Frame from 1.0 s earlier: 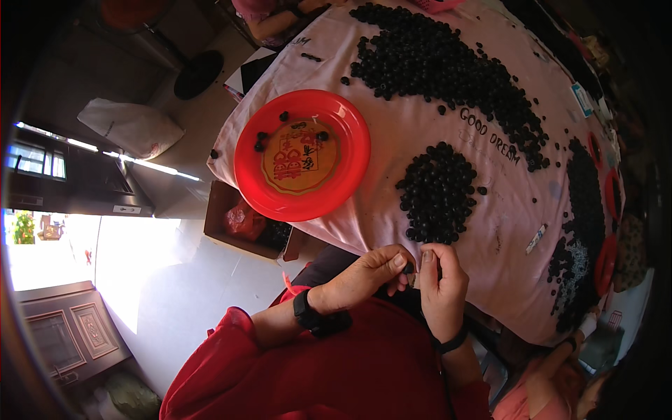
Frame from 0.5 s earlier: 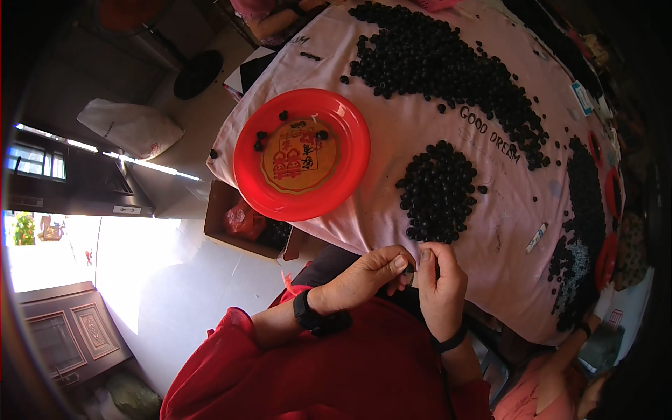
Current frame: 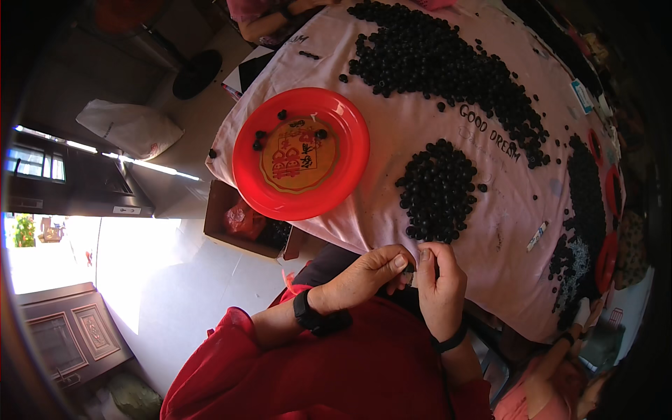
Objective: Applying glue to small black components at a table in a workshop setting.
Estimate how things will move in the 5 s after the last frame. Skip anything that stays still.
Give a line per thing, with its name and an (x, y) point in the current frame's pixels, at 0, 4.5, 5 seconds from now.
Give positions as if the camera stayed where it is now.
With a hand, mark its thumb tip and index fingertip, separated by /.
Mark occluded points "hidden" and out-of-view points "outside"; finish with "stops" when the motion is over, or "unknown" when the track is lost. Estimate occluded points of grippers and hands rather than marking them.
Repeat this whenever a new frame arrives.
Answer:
small blade tool with white and blue wrapped handle: (415, 280) (487, 255) (487, 255)
small black round component: (408, 269) (266, 181) (266, 181)
left hand: (405, 257)/(415, 271) (280, 410)/(304, 357) (263, 419)/(279, 377)

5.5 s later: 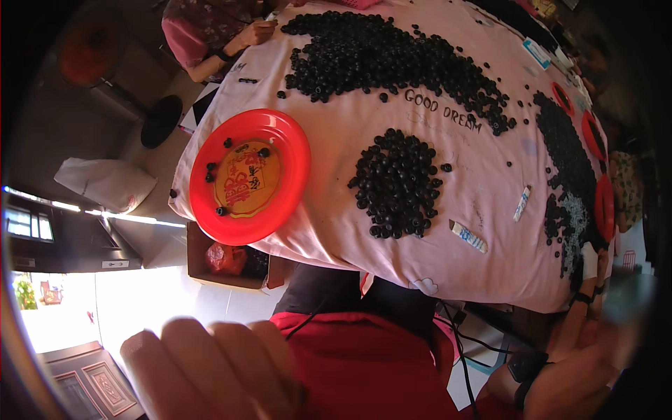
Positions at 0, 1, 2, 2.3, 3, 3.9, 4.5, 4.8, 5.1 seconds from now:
small blade tool with white and blue wrapped handle: (469, 236) (469, 236) (469, 236) (469, 236) (458, 230) (412, 207) (397, 248) (395, 244) (393, 240)
left hand: outside (466, 307)/(467, 274) (304, 134)/(310, 128) (304, 133)/(306, 130) (361, 221)/(359, 208) (375, 197)/(367, 181) (365, 244)/(358, 234) (377, 246)/(368, 234) (373, 237)/(364, 228)

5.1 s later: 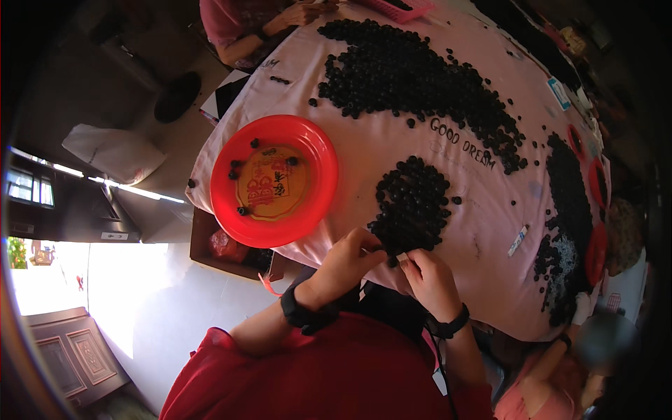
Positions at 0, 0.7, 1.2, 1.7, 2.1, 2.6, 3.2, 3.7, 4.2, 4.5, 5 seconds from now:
small blade tool with white and blue wrapped handle: (400, 260) (454, 218) (455, 212) (445, 217) (436, 253) (430, 274) (405, 289) (409, 286) (399, 290) stops
small black round component: (392, 260) hidden hidden hidden hidden (391, 259) (394, 273) (390, 272) (391, 277) stops
left hand: (382, 255)/(375, 245) (420, 275)/(419, 281) (415, 272)/(419, 278) (418, 269)/(419, 271) (381, 217)/(393, 221) (386, 258)/(398, 258) (385, 270)/(401, 271) (383, 269)/(396, 275) (385, 271)/(399, 278) stops
right hand: (406, 261)/(410, 260) (468, 203)/(458, 197) (460, 196)/(453, 195) (461, 197)/(450, 194) (455, 225)/(441, 222) (440, 255)/(426, 251) (416, 278)/(415, 280) (415, 280)/(416, 276) (410, 274)/(410, 265) (410, 272)/(411, 256) (409, 272)/(410, 254)

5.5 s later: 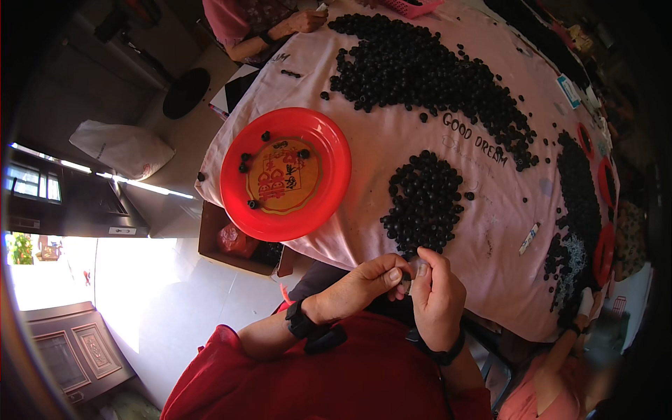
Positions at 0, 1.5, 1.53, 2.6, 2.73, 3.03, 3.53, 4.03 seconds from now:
small blade tool with white and blue wrapped handle: (411, 287) (409, 287) (409, 287) (408, 288) (410, 284) (434, 286) (422, 291) (418, 294)
right hand: (420, 268)/(423, 250) (423, 267)/(422, 254) (423, 267)/(422, 254) (420, 269)/(419, 256) (425, 267)/(425, 252) (453, 260)/(448, 249) (429, 270)/(425, 261) (426, 270)/(422, 261)

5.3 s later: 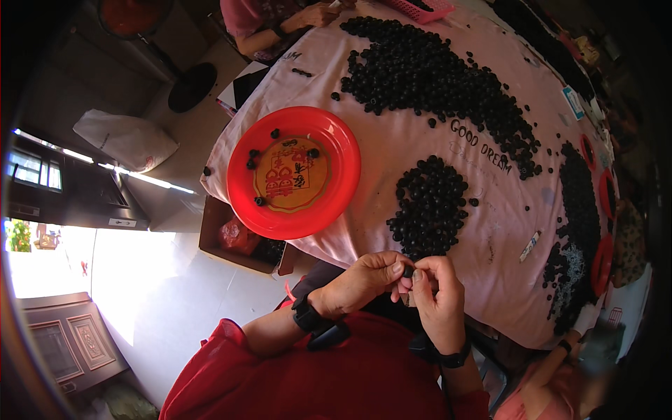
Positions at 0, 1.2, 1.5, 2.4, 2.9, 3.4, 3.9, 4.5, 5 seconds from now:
small blade tool with white and blue wrapped handle: (412, 298) (437, 280) (439, 280) (438, 281) (435, 280) (425, 300) (414, 304) (426, 298) (421, 289)
small black round component: (408, 271) (321, 181) (325, 140) stops
left hand: (400, 262)/(416, 271) (303, 195)/(321, 184) (298, 188)/(309, 172) (404, 269)/(413, 263) (403, 260)/(408, 249) (412, 253)/(425, 258) (413, 268)/(425, 271) stops
right hand: (416, 271)/(419, 268) (445, 257)/(441, 255) (449, 259)/(443, 256) (445, 260)/(440, 259) (442, 259)/(437, 260) (432, 276)/(433, 264) (419, 283)/(427, 264) (431, 277)/(431, 263) (433, 264)/(434, 249)

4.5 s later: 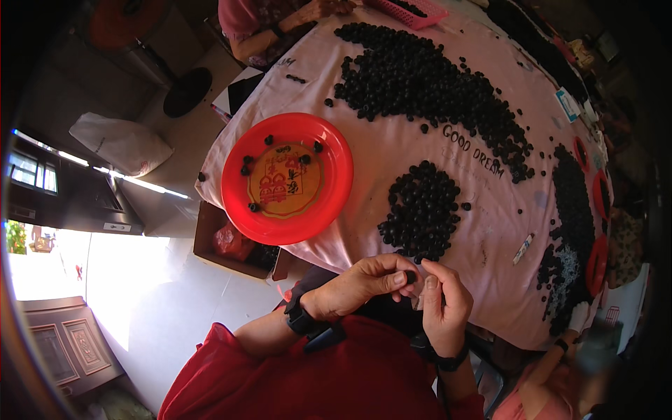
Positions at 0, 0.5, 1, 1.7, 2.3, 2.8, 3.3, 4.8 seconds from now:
small blade tool with white and blue wrapped handle: (419, 301) (414, 293) (414, 292) (411, 291) (411, 289) (431, 291) (410, 304) (408, 308)
right hand: (424, 281)/(424, 267) (426, 268)/(427, 253) (426, 268)/(426, 252) (424, 270)/(425, 253) (427, 269)/(430, 249) (444, 268)/(440, 256) (411, 279)/(417, 274) (415, 280)/(414, 271)

